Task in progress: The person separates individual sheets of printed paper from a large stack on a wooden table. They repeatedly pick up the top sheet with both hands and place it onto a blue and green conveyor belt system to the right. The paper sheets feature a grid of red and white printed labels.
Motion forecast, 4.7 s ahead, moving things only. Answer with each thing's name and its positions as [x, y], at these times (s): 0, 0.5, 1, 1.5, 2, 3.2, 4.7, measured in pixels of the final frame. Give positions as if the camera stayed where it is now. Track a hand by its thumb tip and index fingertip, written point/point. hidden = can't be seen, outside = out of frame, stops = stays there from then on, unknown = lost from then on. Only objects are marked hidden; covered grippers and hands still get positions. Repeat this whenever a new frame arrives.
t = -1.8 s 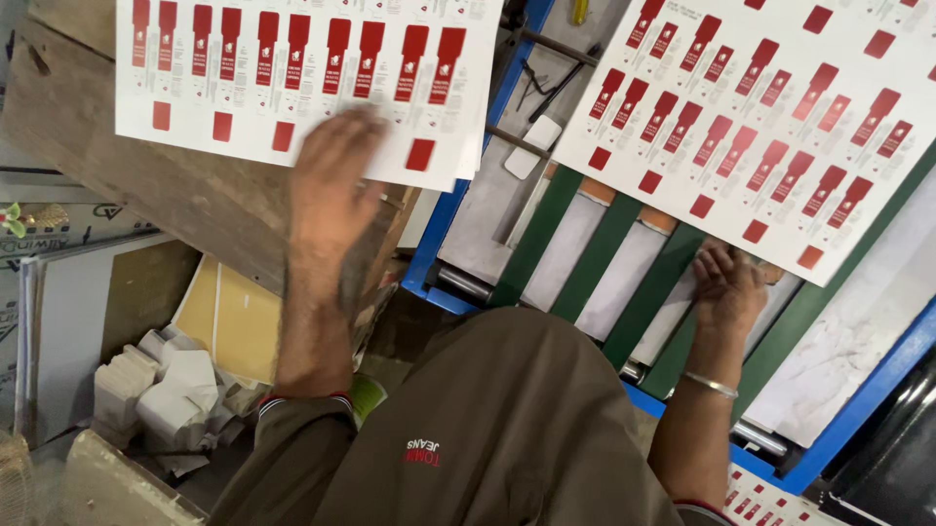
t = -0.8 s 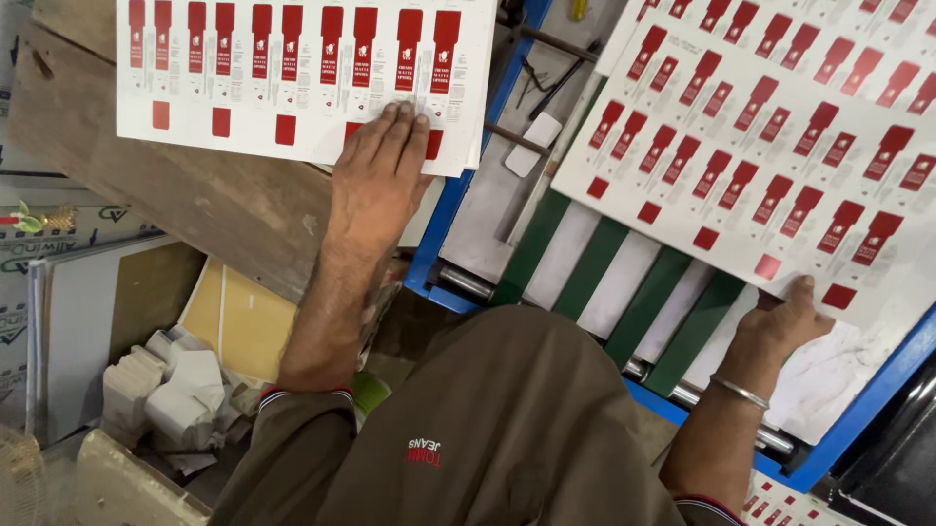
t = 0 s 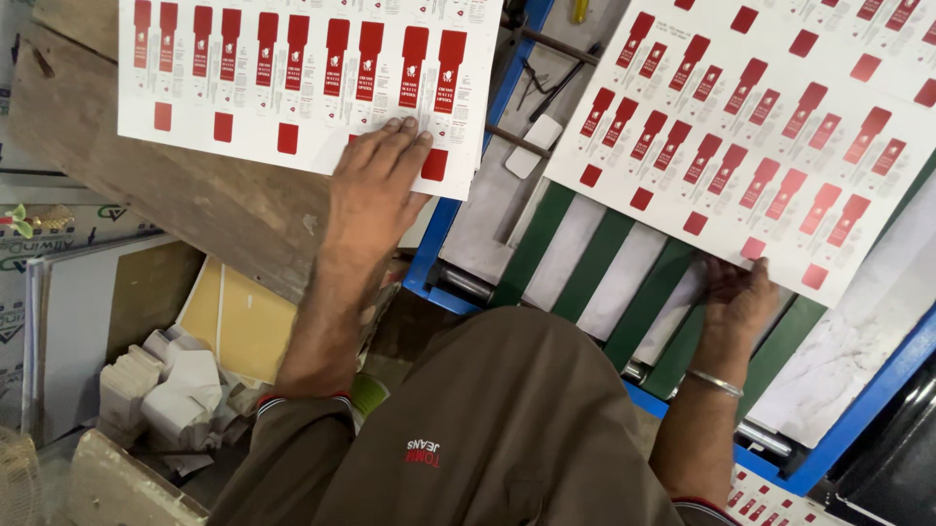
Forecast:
white sheet with red labels: [739, 143] [825, 35] [825, 35] [825, 35] [825, 35] hidden hidden
white sheet with red labels: [307, 51] [437, 77] [717, 130] [723, 186] [729, 147] [790, 47] hidden
white sheet with red labels: hidden [174, 55] [302, 48] [306, 48] [303, 52] [741, 181] [784, 99]
white sheet with red labels: hidden hidden hidden hidden hidden [300, 52] [540, 97]
left hand: [422, 185]/[421, 140] [511, 217]/[528, 176] [459, 191]/[437, 122] [426, 168]/[428, 133] [392, 172]/[400, 129] [424, 170]/[425, 129] [537, 248]/[530, 185]
right hand: [770, 259]/[766, 242] [617, 247]/[613, 210] [788, 251]/[827, 230] [771, 296]/[801, 285] [749, 265]/[742, 251] [790, 297]/[816, 292] [662, 225]/[695, 184]

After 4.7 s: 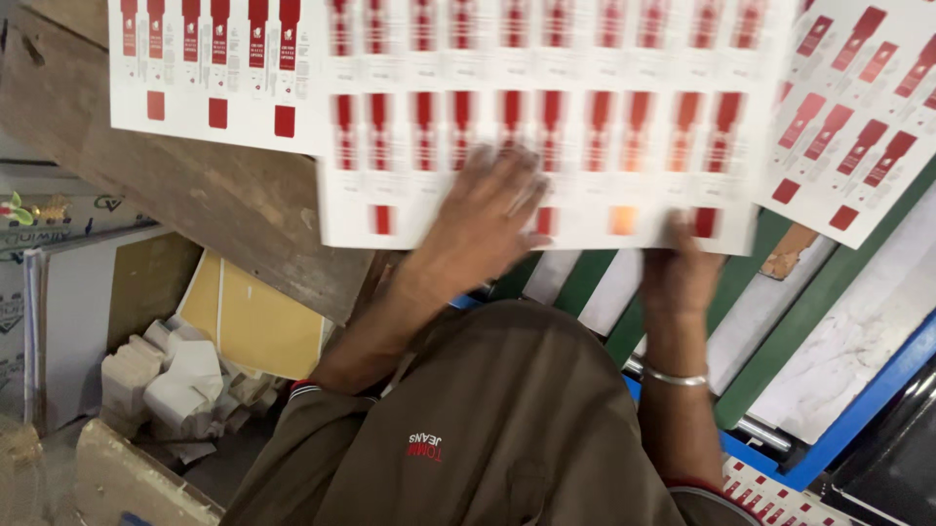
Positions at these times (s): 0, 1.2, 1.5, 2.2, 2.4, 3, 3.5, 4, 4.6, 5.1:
white sheet with red labels: [548, 88] [729, 168] [853, 36] [853, 36] [853, 36] [853, 36] [853, 36] [853, 36] hidden hidden
white sheet with red labels: [227, 44] [285, 51] [266, 77] [555, 189] [698, 180] [738, 179] [746, 168] [824, 28] stops
white sheet with red labels: hidden hidden hidden [206, 91] [284, 67] [271, 40] [265, 41] [235, 56] [724, 129] [723, 183]
left hand: [545, 243]/[538, 179] [427, 180]/[427, 140] [422, 210]/[421, 165] [538, 320]/[538, 250] [457, 217]/[427, 142] [403, 169]/[392, 145] [410, 202]/[397, 162] [370, 193]/[368, 149] [415, 208]/[396, 153] [383, 191]/[379, 155]
right hand: [672, 219]/[706, 177] [782, 276]/[781, 258] [729, 306]/[726, 297] [656, 297]/[697, 261] [750, 291]/[795, 274] [769, 277]/[800, 266] [793, 270]/[797, 251] [681, 247]/[678, 224] [772, 260]/[815, 236] [771, 294]/[795, 280]

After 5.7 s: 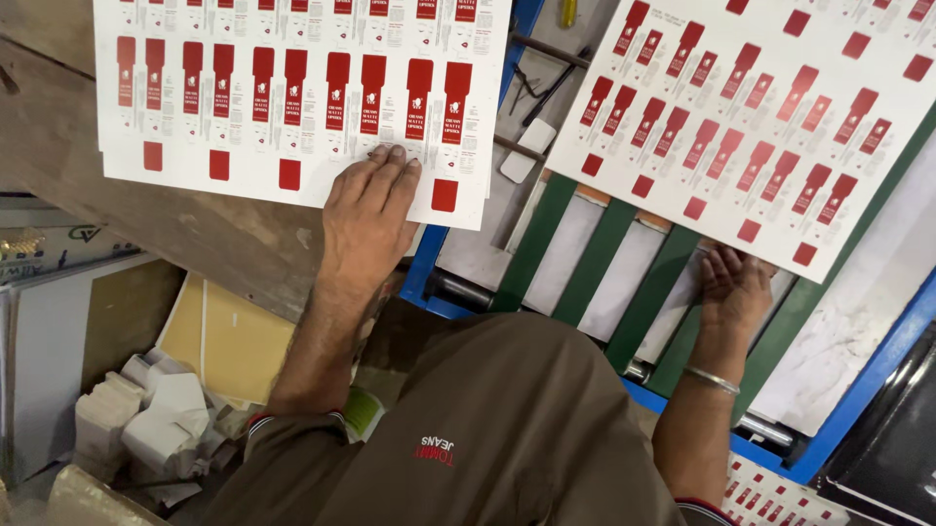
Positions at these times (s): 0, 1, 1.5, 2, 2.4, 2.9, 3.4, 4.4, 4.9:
white sheet with red labels: [739, 129] [795, 29] [795, 29] [795, 29] hidden hidden hidden hidden hidden
white sheet with red labels: [304, 66] [786, 140] [726, 178] [738, 139] [810, 26] stops
white sheet with red labels: hidden [364, 69] [352, 68] [349, 76] [511, 107] [752, 161] [720, 186] outside outside
white sheet with red labels: hidden [132, 76] [132, 76] [132, 76] [132, 76] [302, 63] [345, 55] outside [390, 4]
left hand: [413, 198]/[413, 164] [429, 189]/[429, 148] [420, 202]/[412, 162] [397, 190]/[401, 164] [557, 256]/[561, 205] [426, 170]/[405, 118] [426, 161]/[410, 124] [379, 155]/[375, 121] [377, 171]/[364, 129]
right hand: [757, 257]/[750, 244] [827, 263]/[851, 251] [781, 290]/[793, 278] [740, 260]/[732, 249] [615, 253]/[626, 205] [800, 272]/[820, 260] [757, 282]/[775, 268] outside unknown

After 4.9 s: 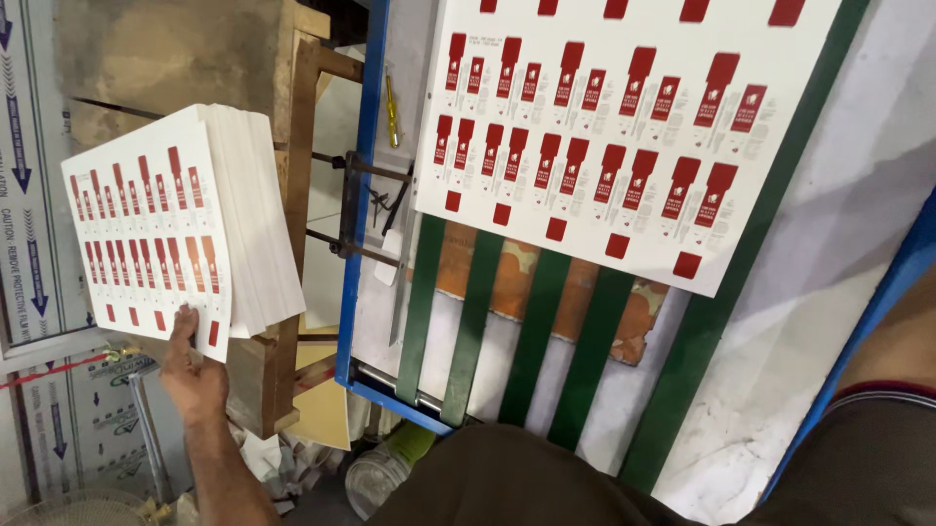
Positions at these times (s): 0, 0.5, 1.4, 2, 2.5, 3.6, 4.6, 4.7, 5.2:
white sheet with red labels: [146, 234] [86, 258] [440, 253] [400, 218] [422, 118] hidden hidden hidden hidden
white sheet with red labels: hidden hidden outside outside outside [433, 179] [136, 278] stops
white sheet with red labels: hidden hidden hidden hidden hidden [74, 244] [120, 247] [203, 239] [565, 181]
left hand: [211, 329]/[190, 303] [177, 332]/[161, 315] [191, 345]/[154, 323] [167, 353]/[152, 343] [159, 348]/[145, 335] [194, 342]/[140, 307] [185, 351]/[173, 319] [265, 363]/[257, 336] [177, 336]/[143, 314]

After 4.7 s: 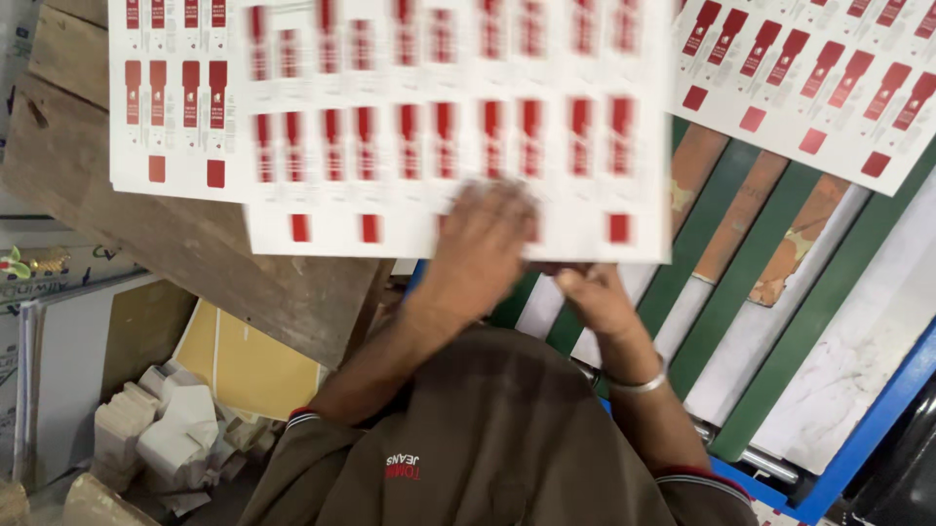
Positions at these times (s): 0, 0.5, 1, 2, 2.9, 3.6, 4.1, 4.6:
white sheet with red labels: [456, 99] [775, 145] [749, 130] hidden [838, 37] hidden hidden hidden
white sheet with red labels: [178, 73] [287, 66] [292, 84] [712, 129] [743, 129] [743, 129] [743, 129] hidden
white sheet with red labels: hidden hidden hidden [309, 61] [318, 78] [675, 113] [731, 188] [722, 167]
white sheet with red labels: hidden hidden hidden hidden hidden [295, 74] [306, 76] [323, 156]
left hand: [512, 249]/[522, 215] [398, 202]/[380, 163] [390, 214]/[388, 185] [441, 203]/[412, 144] [386, 203]/[392, 166] [475, 218]/[446, 155] [423, 186]/[418, 155] [413, 193]/[419, 155]
right hand: [564, 255]/[571, 206] [791, 242]/[824, 226] [783, 225]/[798, 210] [744, 241]/[776, 228] [743, 244]/[732, 238] [730, 234]/[754, 210] [761, 288]/[772, 273] [770, 268]/[760, 261]

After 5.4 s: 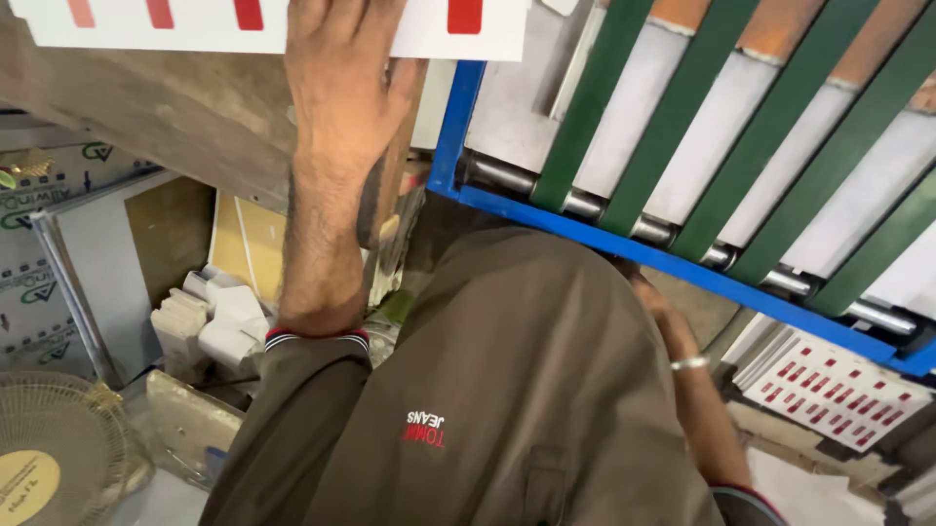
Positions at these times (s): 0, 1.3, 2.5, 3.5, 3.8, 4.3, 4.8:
white sheet with red labels: [271, 12] outside hidden hidden hidden hidden hidden
left hand: [401, 53]/outside [424, 23]/outside [547, 80]/outside [391, 16]/outside [352, 3]/outside [516, 79]/outside outside
right hand: [600, 289]/[596, 275] outside [859, 47]/outside outside [858, 72]/[850, 50] [862, 68]/[932, 14] outside

